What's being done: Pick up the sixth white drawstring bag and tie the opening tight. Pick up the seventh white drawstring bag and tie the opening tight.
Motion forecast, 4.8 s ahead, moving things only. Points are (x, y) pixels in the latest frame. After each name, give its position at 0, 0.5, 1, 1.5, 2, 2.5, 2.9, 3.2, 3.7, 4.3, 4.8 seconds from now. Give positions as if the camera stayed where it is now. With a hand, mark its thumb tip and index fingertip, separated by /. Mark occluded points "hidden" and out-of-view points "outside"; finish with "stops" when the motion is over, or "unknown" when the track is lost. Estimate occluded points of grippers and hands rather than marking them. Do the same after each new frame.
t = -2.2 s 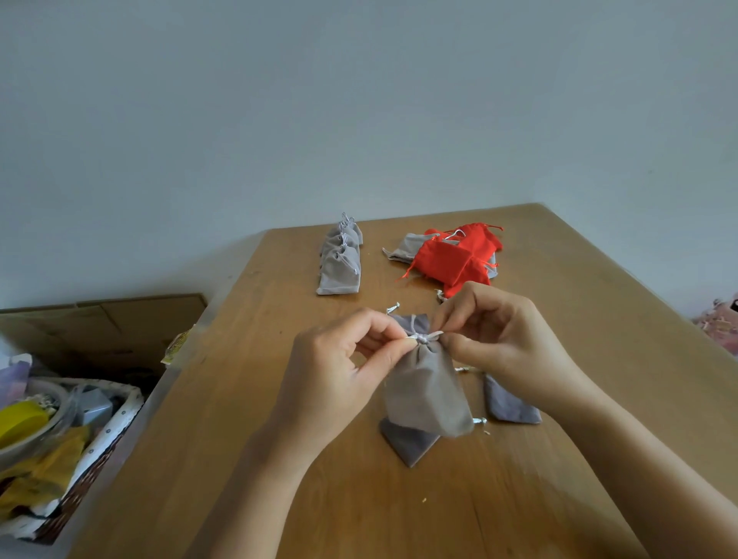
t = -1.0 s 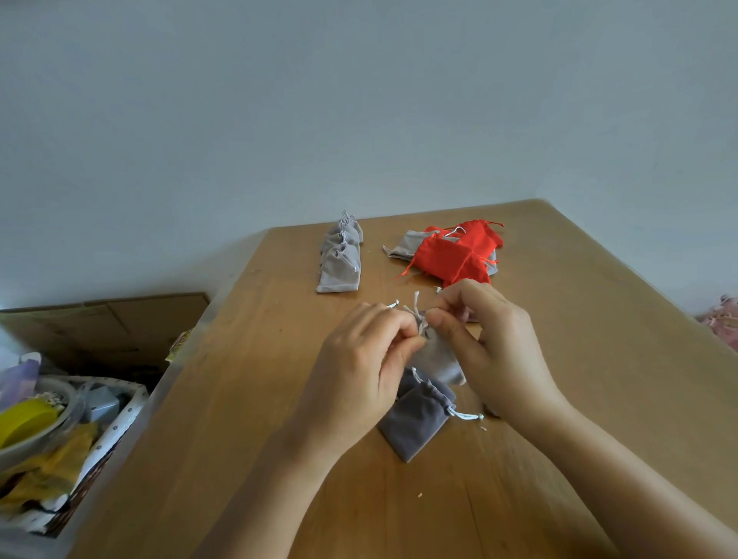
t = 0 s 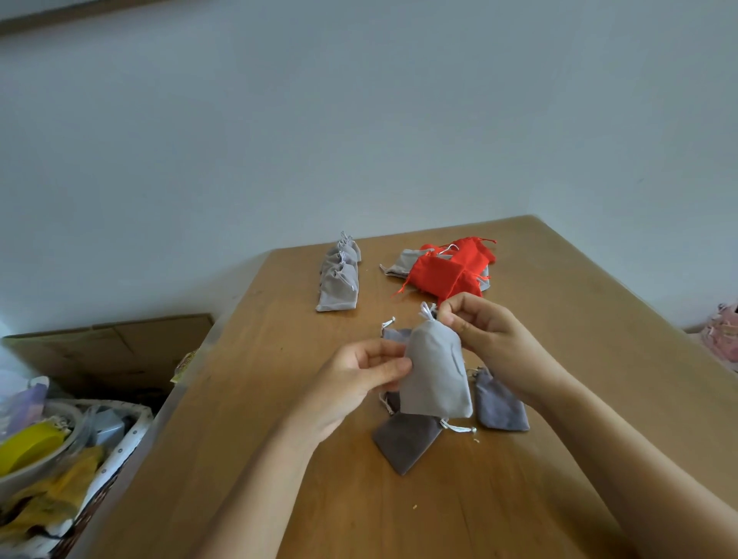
light grey drawstring bag: (435, 371) (339, 302) (339, 311) stops
light grey drawstring bag: (406, 263) (406, 263) (406, 263) (406, 263) (412, 261) (391, 246) (402, 381) (393, 389) (403, 387) (367, 342) (371, 338)
small red drawstring bag: (435, 275) (435, 275) (435, 275) (435, 275) (435, 275) (465, 294) (457, 297) stops
large red drawstring bag: (465, 287) (465, 287) (465, 287) (465, 287) (463, 289) (500, 279) (503, 313) stops
left hand: (413, 362)/(416, 358) (322, 300)/(322, 296) (322, 306)/(323, 303) (366, 252)/(377, 245) (399, 272)/(404, 269) (385, 238)/(376, 254) (407, 318)/(402, 349) (392, 324)/(392, 352) (370, 360)/(387, 339) (306, 318)/(289, 334) (308, 311)/(295, 329)
right hand: (439, 315)/(437, 326) (489, 326)/(495, 311) (487, 323)/(492, 307) (479, 304)/(479, 275) (442, 312)/(444, 279) (465, 305)/(482, 308) (422, 324)/(430, 284) (405, 336)/(380, 329) (420, 341)/(404, 337) (445, 308)/(438, 315) (443, 318)/(436, 326)

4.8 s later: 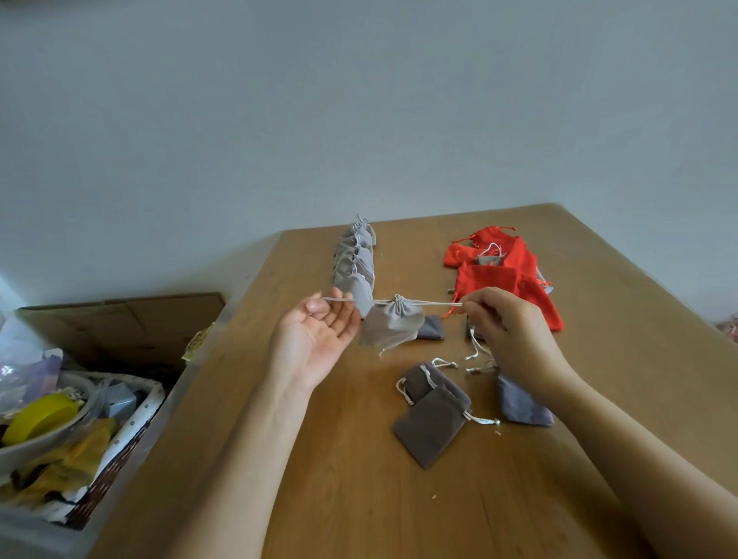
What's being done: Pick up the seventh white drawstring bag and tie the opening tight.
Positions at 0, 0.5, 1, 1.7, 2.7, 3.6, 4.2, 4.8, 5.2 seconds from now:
light grey drawstring bag: (392, 324) (410, 362) (420, 395) (420, 393) (398, 384) (440, 339) (436, 348) (431, 400) (424, 389)
left hand: (327, 293)/(314, 312) (386, 324)/(399, 308) (420, 362)/(427, 374) (428, 344)/(424, 377) (412, 352)/(412, 346) (425, 328)/(398, 336) (406, 327)/(390, 338) (440, 366)/(442, 388) (432, 343)/(436, 362)
right hand: (467, 306)/(459, 314) (445, 323)/(447, 336) (411, 368)/(434, 363) (411, 368)/(441, 361) (406, 374)/(415, 381) (486, 289)/(483, 293) (482, 289)/(491, 306) (428, 340)/(423, 337) (426, 345)/(413, 334)

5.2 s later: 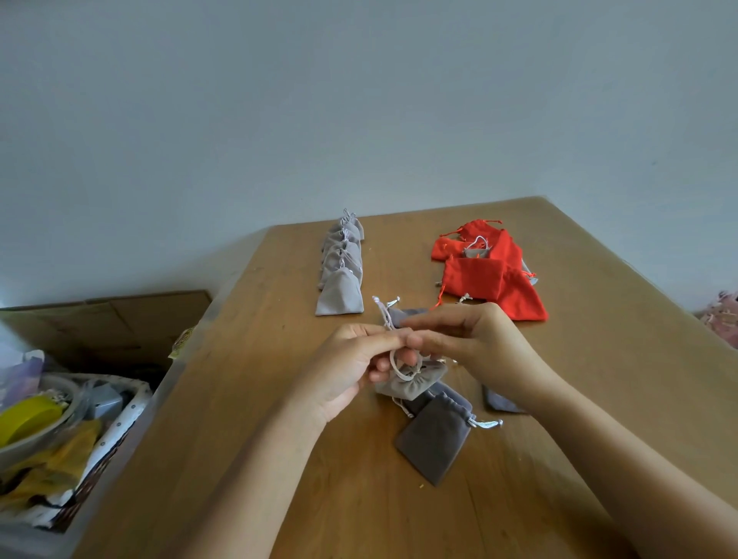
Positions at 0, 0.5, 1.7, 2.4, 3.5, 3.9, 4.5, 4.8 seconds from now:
light grey drawstring bag: (409, 379) (408, 379) (426, 367) (423, 367) (431, 361) (427, 341) (443, 344) (445, 354)
left hand: (418, 334)/(421, 353) (397, 337)/(410, 343) (415, 343)/(392, 352) (407, 332)/(407, 327) (426, 331)/(415, 346) (438, 340)/(427, 363) stops
right hand: (411, 336)/(399, 326) (428, 317)/(437, 319) (416, 362)/(415, 343) (417, 335)/(420, 344) (440, 326)/(440, 331) (440, 330)/(440, 329) (434, 314)/(434, 321) (429, 322)/(429, 327)

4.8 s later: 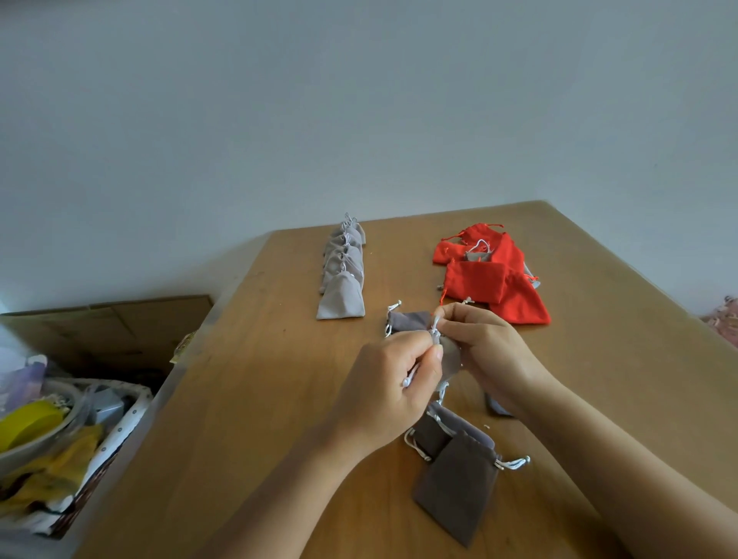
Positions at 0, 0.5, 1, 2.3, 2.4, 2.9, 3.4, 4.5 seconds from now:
light grey drawstring bag: (446, 357) (444, 358) (423, 356) (434, 387) (432, 383) (424, 330) (417, 316) (435, 339)
left hand: (441, 339)/(426, 369) (437, 337)/(422, 373) (402, 321)/(403, 308) (416, 351)/(415, 356) (408, 338)/(408, 353) (407, 336)/(415, 335) (399, 339)/(403, 331) (420, 347)/(411, 335)
right hand: (430, 325)/(430, 330) (447, 315)/(447, 314) (429, 319)/(430, 317) (412, 332)/(407, 332) (410, 333)/(399, 328) (419, 325)/(411, 331) (414, 331)/(409, 331) (409, 350)/(410, 343)

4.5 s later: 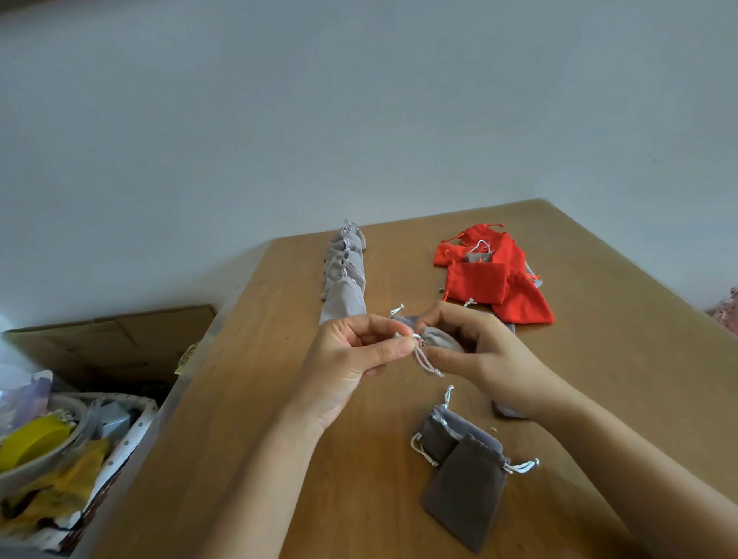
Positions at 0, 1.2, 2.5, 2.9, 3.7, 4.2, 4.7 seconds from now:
light grey drawstring bag: (438, 342) (454, 368) (456, 408) (453, 366) (441, 355) (437, 356) (425, 345)
left hand: (424, 351)/(414, 340) (411, 330)/(414, 323) (431, 336)/(421, 345) (424, 338)/(417, 344) (425, 335)/(419, 341) (429, 335)/(422, 338) (407, 331)/(411, 333)
right hand: (413, 354)/(414, 347) (426, 323)/(431, 347) (450, 344)/(440, 341) (449, 328)/(452, 325) (444, 316)/(439, 318) (444, 317)/(440, 318) (448, 306)/(443, 303)

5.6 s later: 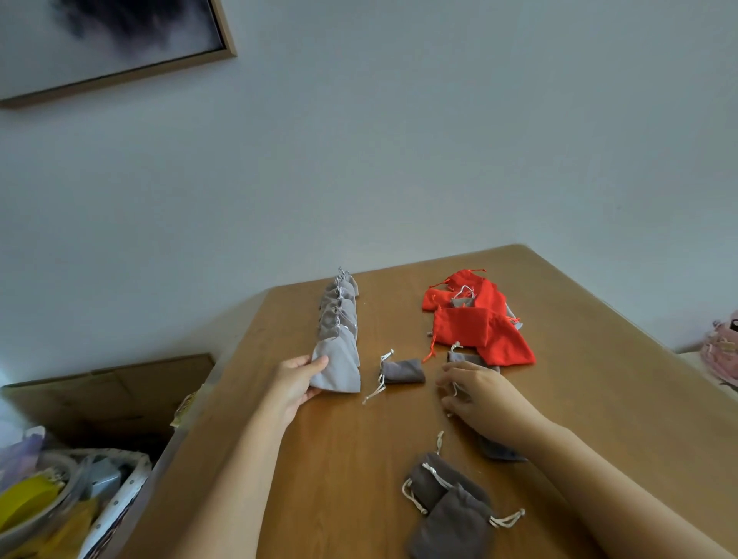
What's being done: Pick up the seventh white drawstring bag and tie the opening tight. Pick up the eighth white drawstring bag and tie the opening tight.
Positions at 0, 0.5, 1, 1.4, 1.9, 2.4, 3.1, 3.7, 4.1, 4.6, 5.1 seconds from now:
light grey drawstring bag: (337, 365) (340, 351) stops
light grey drawstring bag: (462, 302) (462, 302) (465, 299) (474, 293) (465, 305) (414, 408) (369, 404) (404, 394) (401, 396) (406, 393) (439, 372)
small red drawstring bag: (460, 326) (460, 326) (460, 326) (479, 329) (502, 341) (493, 336) (493, 336) (493, 336) (493, 336) (493, 336) hidden
large red drawstring bag: (505, 340) (505, 340) (498, 325) (516, 315) (542, 358) stops
left hand: (329, 360)/(331, 359) (370, 310)/(367, 301) (459, 303)/(443, 307) (455, 300)/(449, 304) (453, 290)/(449, 282) (420, 376)/(423, 363) (377, 362)/(389, 350) (384, 371)/(389, 356) (383, 367)/(384, 361) (386, 369)/(386, 360) (366, 367)/(377, 356)
right hand: (445, 393)/(432, 378) (505, 330)/(507, 314) (482, 349)/(478, 322) (508, 346)/(489, 315) (516, 307)/(518, 313) (431, 363)/(417, 355) (443, 336)/(413, 341) (429, 360)/(418, 348) (432, 373)/(417, 349) (432, 372)/(426, 359) (465, 335)/(462, 331)

